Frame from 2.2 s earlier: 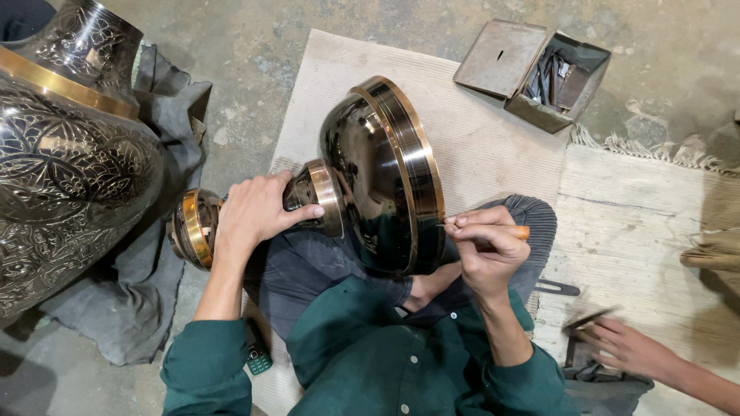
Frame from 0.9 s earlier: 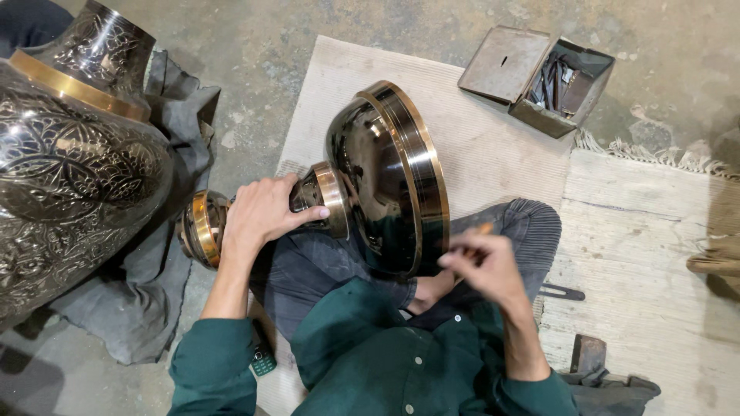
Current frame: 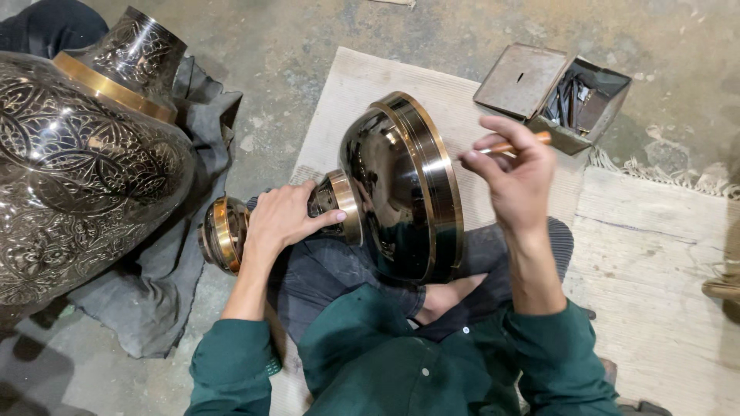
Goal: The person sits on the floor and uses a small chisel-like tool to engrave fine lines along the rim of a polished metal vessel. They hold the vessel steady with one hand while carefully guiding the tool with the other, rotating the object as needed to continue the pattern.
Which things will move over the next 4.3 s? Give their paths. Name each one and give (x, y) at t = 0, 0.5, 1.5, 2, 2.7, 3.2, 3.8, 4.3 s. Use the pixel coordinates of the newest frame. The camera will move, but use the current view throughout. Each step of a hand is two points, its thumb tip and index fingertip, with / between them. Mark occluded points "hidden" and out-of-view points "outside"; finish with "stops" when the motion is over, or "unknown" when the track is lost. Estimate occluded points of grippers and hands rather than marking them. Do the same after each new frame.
orange-handled engraving chisel: (506, 147) (484, 143) (491, 170) (496, 185) (500, 210) (500, 227) (499, 244) (498, 252)
left hand: (345, 218)/(315, 182) (344, 221)/(309, 193) (342, 220)/(309, 189) (342, 219)/(303, 198) stops
right hand: (464, 151)/(478, 118) (441, 149)/(448, 128) (451, 177)/(457, 168) (456, 189)/(463, 184) (460, 210)/(467, 208) (462, 226)/(470, 226) (462, 240)/(470, 243) (462, 249)/(470, 254)

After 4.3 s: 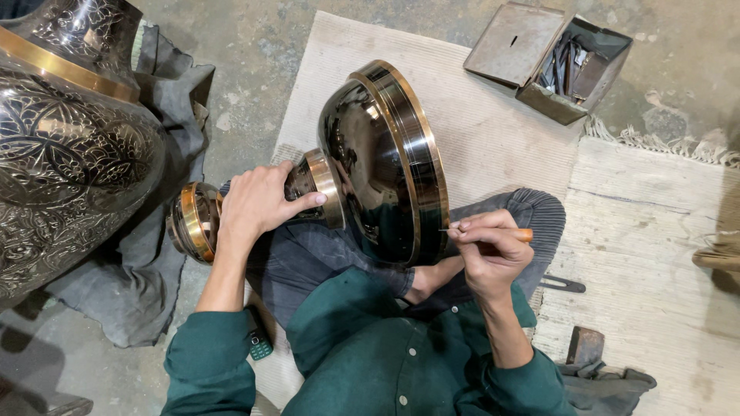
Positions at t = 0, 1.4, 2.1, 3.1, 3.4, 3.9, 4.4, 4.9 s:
orange-handled engraving chisel: (491, 232) (469, 181) (475, 129) (481, 167) (482, 179) (483, 202) (481, 220) (481, 236)
left hand: (326, 201)/(286, 175) (325, 198)/(285, 161) (326, 197)/(286, 161) stops
right hand: (454, 230)/(461, 235) (436, 185)/(438, 183) (430, 136)/(437, 123) (439, 170)/(443, 168) (441, 181)/(445, 183) (441, 199)/(449, 204) (442, 216)/(447, 223) (441, 230)/(449, 241)

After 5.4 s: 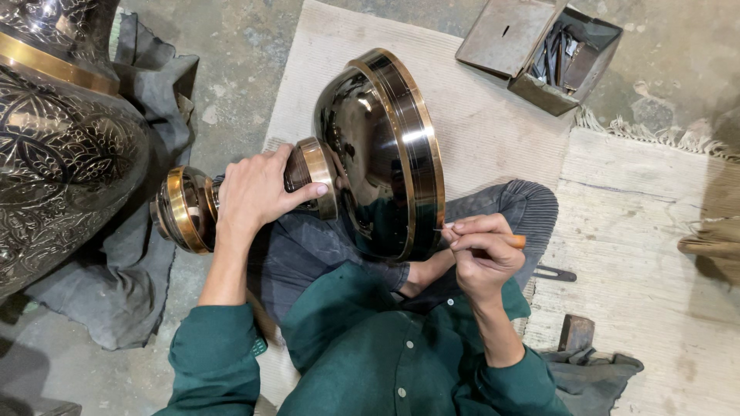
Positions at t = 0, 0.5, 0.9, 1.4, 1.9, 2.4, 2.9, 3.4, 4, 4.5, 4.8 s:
orange-handled engraving chisel: (486, 236) (500, 225) (458, 240) (504, 168) (484, 117) (484, 125) (485, 149) (485, 171) (486, 198) (485, 213) (482, 223)
left hand: (329, 192)/(287, 153) (328, 189)/(288, 154) (325, 187)/(284, 142) (324, 177)/(286, 144) stops
right hand: (446, 232)/(453, 243) (465, 231)/(468, 225) (423, 241)/(429, 246) (457, 179)/(459, 160) (438, 122)/(446, 102) (438, 129)/(446, 127) (441, 152)/(449, 154) (443, 170)/(449, 179) (445, 192)/(452, 205) (443, 207)/(450, 221) (443, 216)/(448, 230)

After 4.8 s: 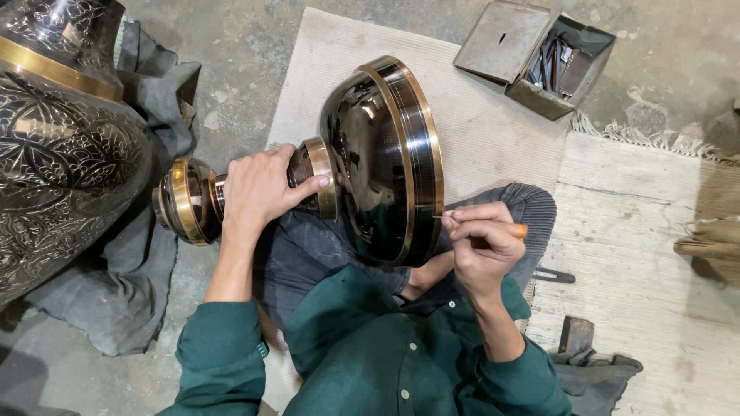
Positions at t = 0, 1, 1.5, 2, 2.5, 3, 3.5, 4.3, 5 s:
orange-handled engraving chisel: (486, 225) (480, 242) (484, 230) (459, 203) (500, 128) (486, 124) (485, 128) (485, 132) (488, 151)
left hand: (330, 183)/(287, 163) (330, 182)/(289, 162) (330, 185)/(292, 155) (326, 168)/(287, 167) stops
right hand: (447, 219)/(452, 233) (443, 234)/(448, 251) (452, 243)/(452, 233) (420, 208)/(441, 230) (459, 135)/(469, 109) (440, 129)/(447, 114) (441, 133)/(447, 130) (444, 136)/(450, 140) (443, 154)/(451, 164)

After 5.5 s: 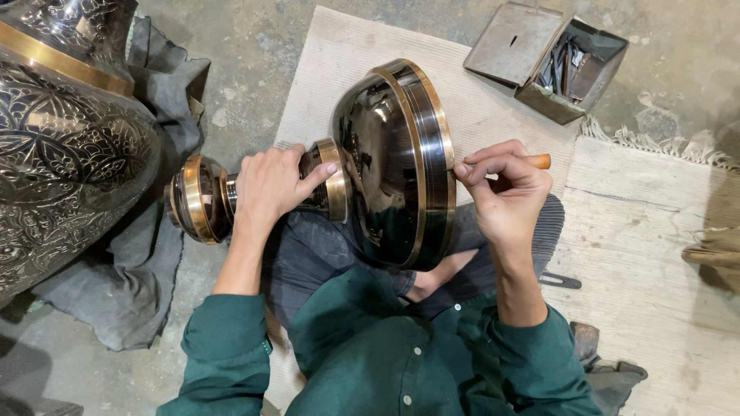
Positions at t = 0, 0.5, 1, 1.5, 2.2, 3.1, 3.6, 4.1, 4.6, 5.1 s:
orange-handled engraving chisel: (503, 165) (504, 175) (504, 191) (504, 198) (500, 155) (501, 172) (500, 188) (499, 205) (497, 221) (494, 236)
right hand: (459, 166)/(468, 178) (463, 176)/(471, 189) (464, 191)/(472, 206) (462, 197)/(471, 210) (455, 160)/(464, 146) (460, 174)/(466, 175) (460, 185)/(466, 195) (461, 202)/(466, 213) (457, 214)/(464, 229) (456, 227)/(463, 243)

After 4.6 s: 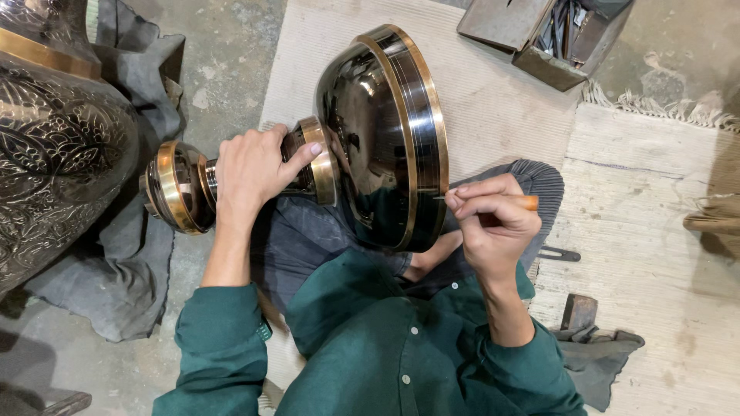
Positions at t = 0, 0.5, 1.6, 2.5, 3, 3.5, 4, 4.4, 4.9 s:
orange-handled engraving chisel: (493, 200) (489, 216) (480, 236) (489, 145) (513, 73) (486, 70) (488, 76) (490, 91) (495, 110)
left hand: (321, 147)/(279, 148) (321, 148)/(278, 149) (320, 148)/(277, 153) (319, 160)/(282, 133) (319, 171)/(278, 137) stops
right hand: (450, 195)/(458, 210) (450, 208)/(457, 225) (440, 229)/(449, 245) (449, 150)/(446, 156) (458, 92)/(474, 45) (436, 85)/(443, 62) (441, 92)/(445, 85) (442, 105)/(447, 100) (446, 121)/(453, 122)

